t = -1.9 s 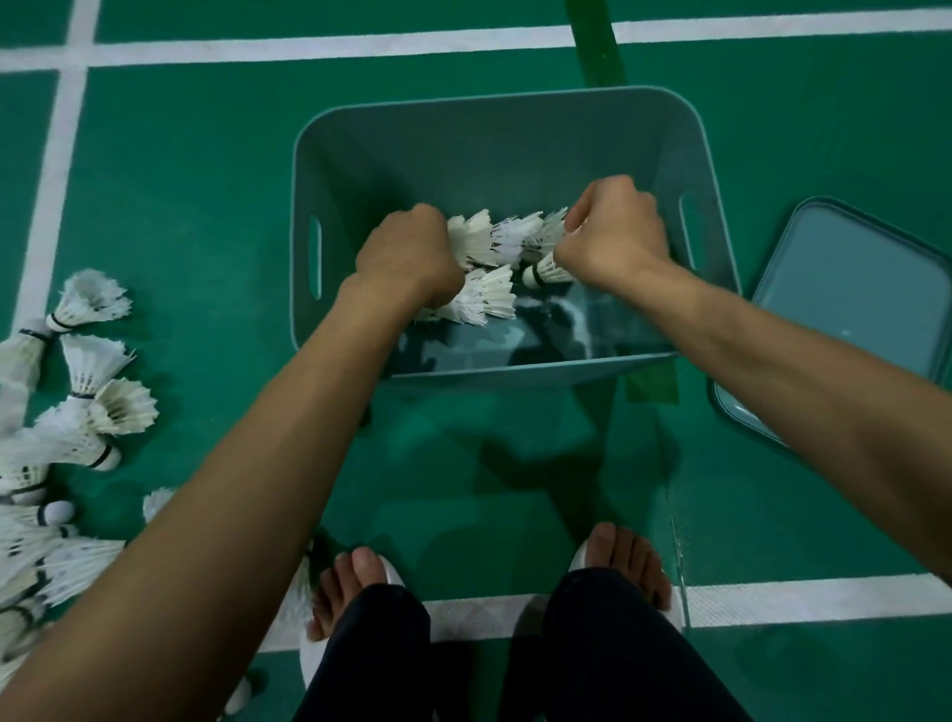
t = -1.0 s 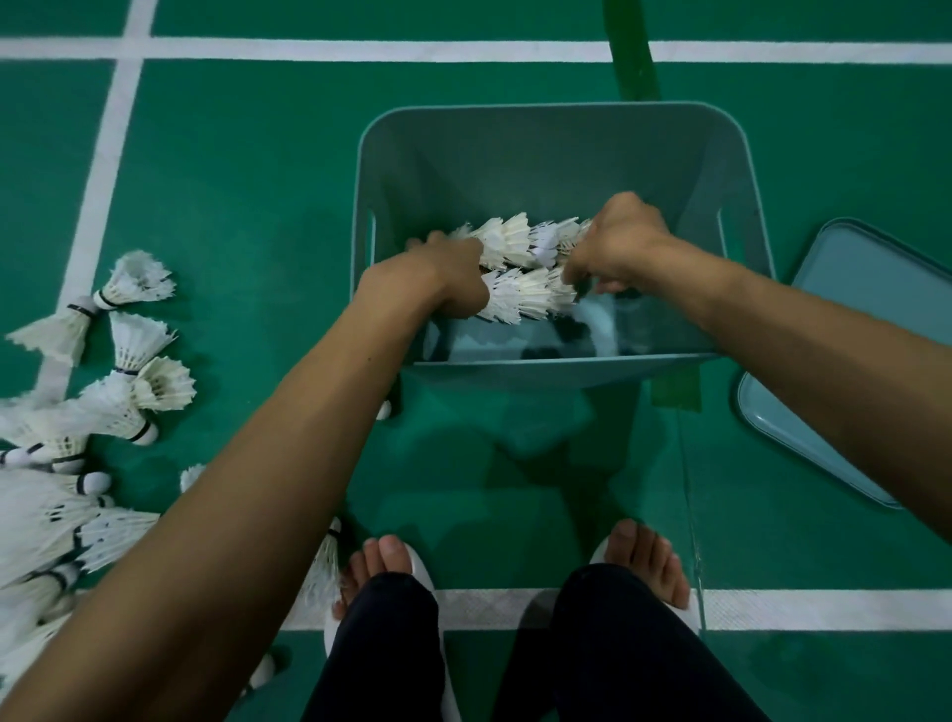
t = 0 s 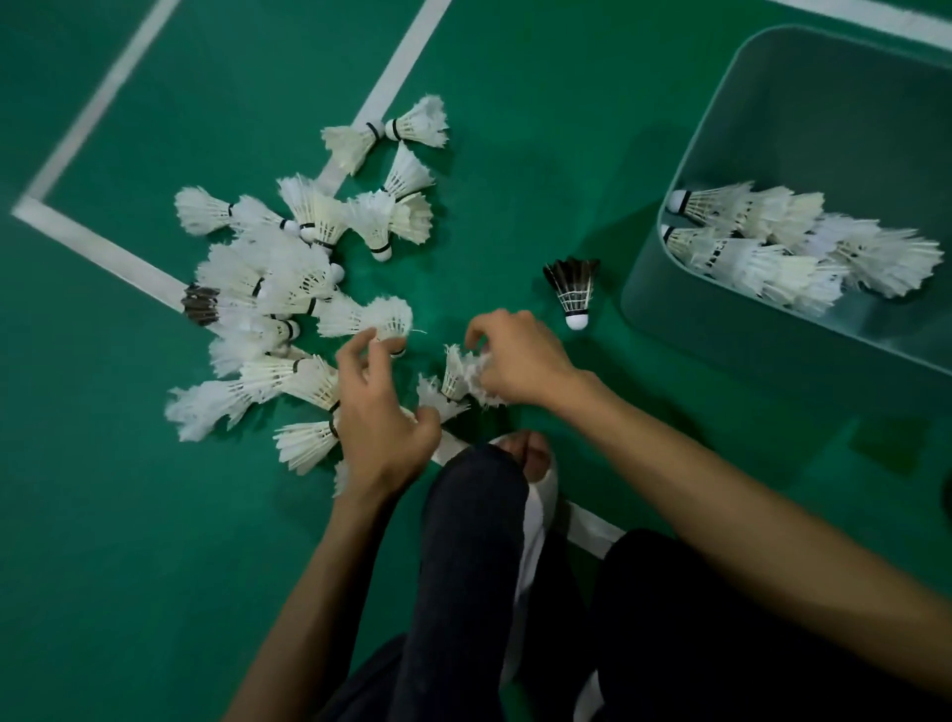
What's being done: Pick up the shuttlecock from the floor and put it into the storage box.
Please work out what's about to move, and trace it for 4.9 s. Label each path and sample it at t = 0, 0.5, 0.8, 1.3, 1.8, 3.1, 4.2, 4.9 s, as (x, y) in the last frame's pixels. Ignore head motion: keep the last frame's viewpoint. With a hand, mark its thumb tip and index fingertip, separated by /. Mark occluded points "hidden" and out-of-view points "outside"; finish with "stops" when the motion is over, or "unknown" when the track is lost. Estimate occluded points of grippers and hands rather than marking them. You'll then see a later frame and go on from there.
white shuttlecock: (482, 377) (546, 346) (544, 348) (592, 332) outside (824, 299) (877, 296) hidden
bunch of white shuttlecocks: (443, 387) (496, 336) (509, 303) (558, 280) (855, 174) (722, 289) (847, 232) (729, 289)
white shuttlecock: (372, 317) (372, 317) (466, 263) (562, 264) outside hidden outside (909, 292)
left hand: (422, 409)/(405, 346) (508, 364)/(481, 333) (514, 329)/(495, 316) (571, 299)/(534, 310) (918, 164)/(838, 185) (772, 290)/(735, 279) (915, 217)/(897, 247) (781, 279)/(756, 270)
right hand: (489, 372)/(474, 348) (581, 330)/(602, 326) (536, 331)/(559, 338) (580, 320)/(589, 331) outside (857, 300)/(847, 294) (935, 277)/(916, 253) (927, 280)/(938, 284)

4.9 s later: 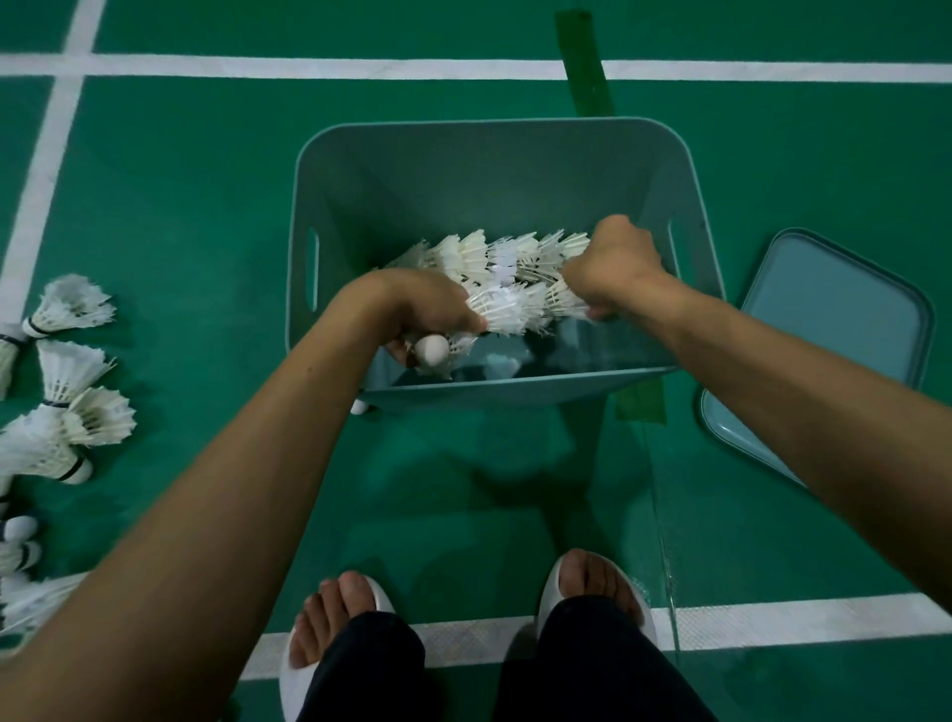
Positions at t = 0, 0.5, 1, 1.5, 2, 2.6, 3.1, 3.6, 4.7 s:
bunch of white shuttlecocks: (443, 348) (448, 355) (454, 351) (473, 308) (409, 355) (415, 361) (415, 365) (433, 362) (406, 367)
left hand: (480, 320)/(453, 324) (489, 331)/(463, 335) (512, 328)/(476, 335) (541, 304)/(508, 290) (447, 354)/(437, 315) (449, 351)/(459, 284) (453, 355)/(462, 287) (487, 365)/(496, 308) (457, 308)/(455, 233)
right hand: (580, 272)/(586, 275) (577, 285)/(567, 292) (599, 255)/(598, 267) (605, 219)/(615, 191) (610, 263)/(607, 267) (605, 283)/(597, 292) (601, 282)/(595, 285) (624, 217)/(632, 183) (510, 289)/(505, 287)

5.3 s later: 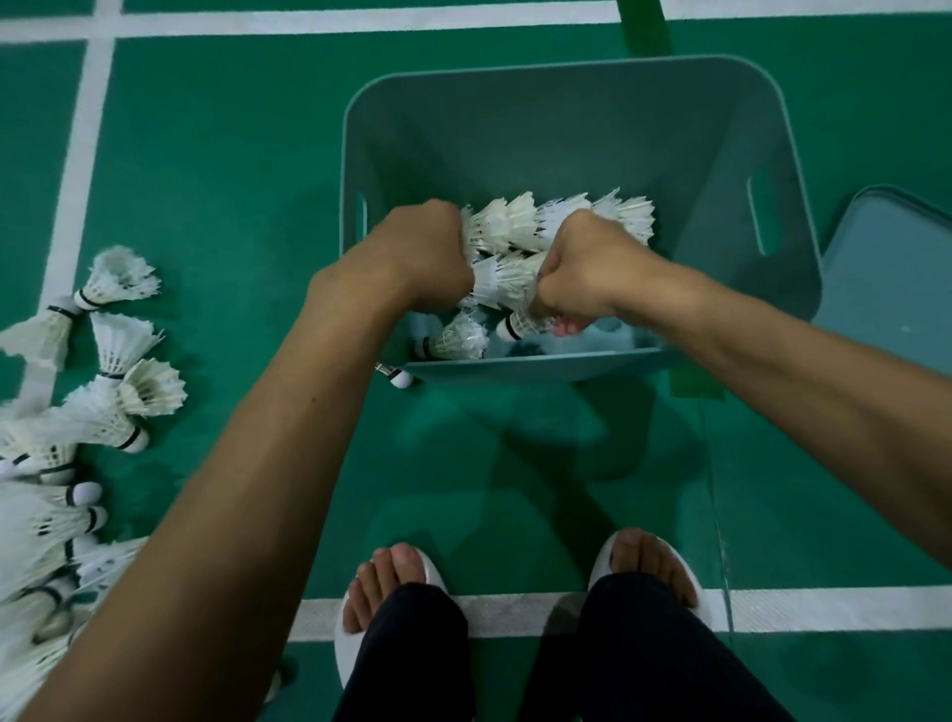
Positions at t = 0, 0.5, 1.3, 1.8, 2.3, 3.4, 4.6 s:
black-feathered shuttlecock: (394, 375) (394, 375) (394, 375) (394, 375) (394, 375) (394, 375) (343, 451)
bunch of white shuttlecocks: (138, 368) (138, 368) (138, 368) (138, 368) (138, 368) (138, 368) (224, 352)
left hand: (441, 272)/(454, 263) (445, 305)/(457, 318) (467, 296)/(484, 295) (442, 279)/(461, 288) (465, 343)/(457, 337) (177, 463)/(59, 467) (263, 393)/(213, 372)
right hand: (545, 309)/(546, 308) (479, 327)/(488, 339) (498, 316)/(514, 330) (509, 320)/(509, 341) (497, 329)/(496, 344) (321, 425)/(301, 348) (318, 427)/(325, 415)

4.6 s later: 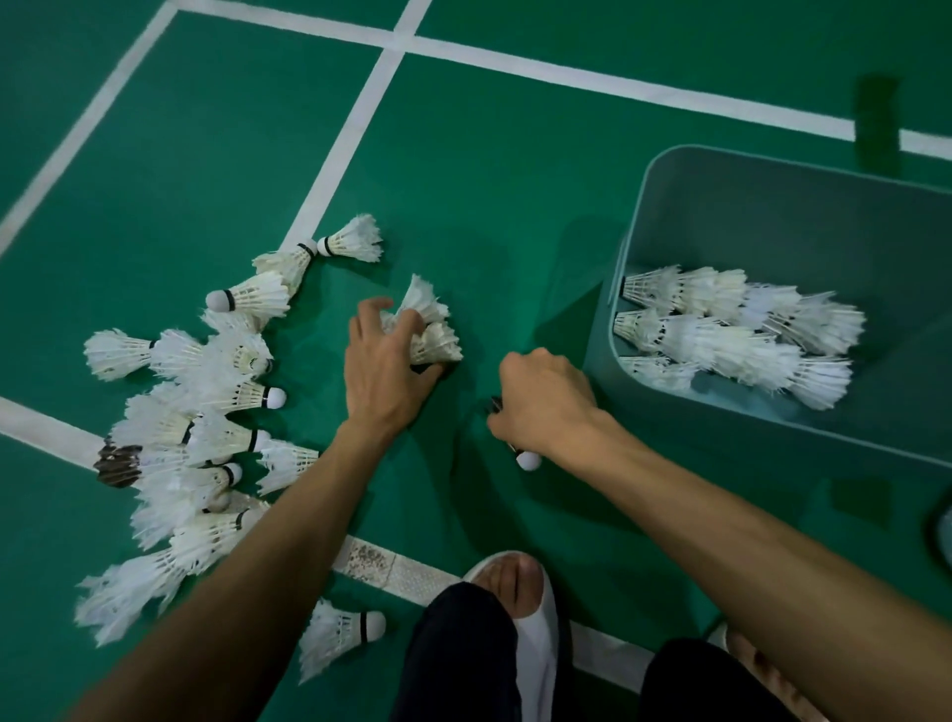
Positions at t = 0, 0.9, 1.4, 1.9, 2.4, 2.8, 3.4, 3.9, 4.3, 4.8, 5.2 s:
black-feathered shuttlecock: (516, 442) (800, 328) (778, 371) (745, 377) (750, 356) (758, 360) (777, 333) (721, 392) (703, 391) (699, 393) (701, 385)
bunch of white shuttlecocks: (424, 323) (739, 255) (718, 286) (722, 309) (735, 298) (748, 302) (752, 274) (746, 259) (725, 293) (732, 291) (741, 267)
white shuttlecock: hidden hidden hidden hidden hidden hidden hidden (775, 318) (758, 330) (774, 333) (763, 315)
left hand: (447, 368)/(418, 337) (768, 275)/(719, 277) (761, 264)/(699, 280) (796, 303)/(717, 302) (789, 289)/(760, 305) (816, 308)/(757, 312) (819, 269)/(758, 281) (797, 239)/(763, 257) (783, 279)/(727, 285) (778, 283)/(728, 282) (778, 271)/(752, 278)
right hand: (506, 414)/(525, 405) (816, 288)/(838, 319) (784, 356)/(814, 368) (756, 367)/(770, 370) (771, 326)/(780, 343) (780, 340)/(785, 345) (801, 317)/(802, 320) (739, 387)/(750, 390) (709, 386)/(705, 383) (710, 382)/(707, 384) (734, 313)/(765, 309)

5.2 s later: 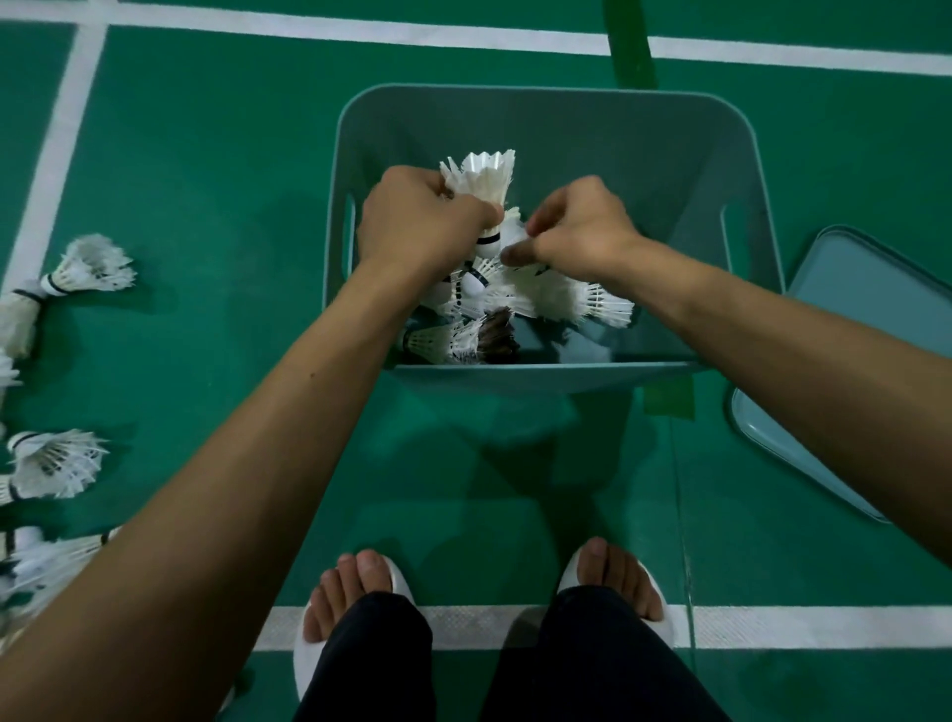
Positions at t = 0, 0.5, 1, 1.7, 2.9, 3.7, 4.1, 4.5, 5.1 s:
bunch of white shuttlecocks: (479, 208) (479, 242) (488, 254) (531, 274) (510, 260) (539, 267) (566, 261) (610, 321) (572, 336)
white shuttlecock: (495, 256) (559, 330) (524, 336) (530, 341) stops
left hand: (503, 206)/(484, 219) (502, 240)/(471, 258) (509, 261)/(469, 270) (558, 283)/(507, 285) (502, 294)/(514, 233) (543, 314)/(550, 216) (576, 330)/(598, 234) (480, 329)/(486, 330) (426, 325)/(473, 349)
right hand: (496, 257)/(523, 245) (578, 313)/(588, 314) (536, 334)/(536, 337) (525, 216)/(556, 248) (584, 324)/(591, 327) (594, 273)/(600, 275) (575, 292)/(579, 295) (621, 312)/(633, 303) (582, 343)/(589, 350)

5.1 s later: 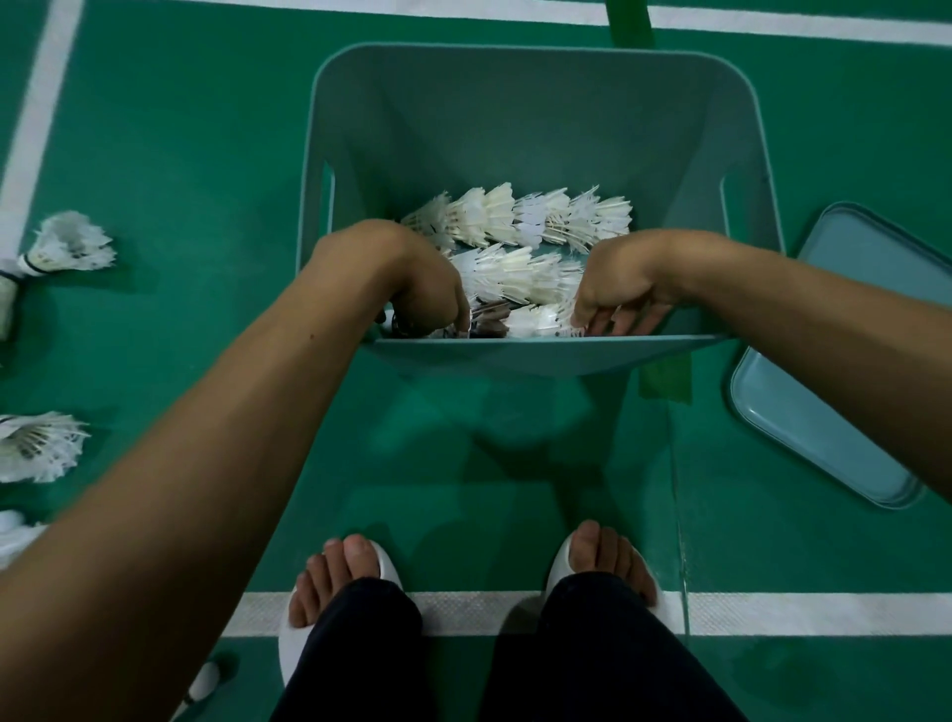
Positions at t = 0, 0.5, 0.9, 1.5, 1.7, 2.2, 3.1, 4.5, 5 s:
white shuttlecock: (42, 445) (42, 445) (42, 445) (42, 445) (42, 445) (42, 445) (18, 409) (127, 391) (131, 207)
left hand: (412, 306)/(463, 332) (433, 320)/(463, 345) (445, 316)/(468, 339) (440, 310)/(467, 338) (445, 284)/(475, 301) (166, 378)/(150, 342) outside outside (26, 365)/(36, 338)
right hand: (576, 325)/(584, 333) (583, 314)/(602, 308) (586, 318)/(594, 300) (568, 325)/(598, 314) (586, 281)/(626, 273) (120, 349)/(148, 295) outside (80, 388)/(76, 386) (85, 224)/(57, 161)

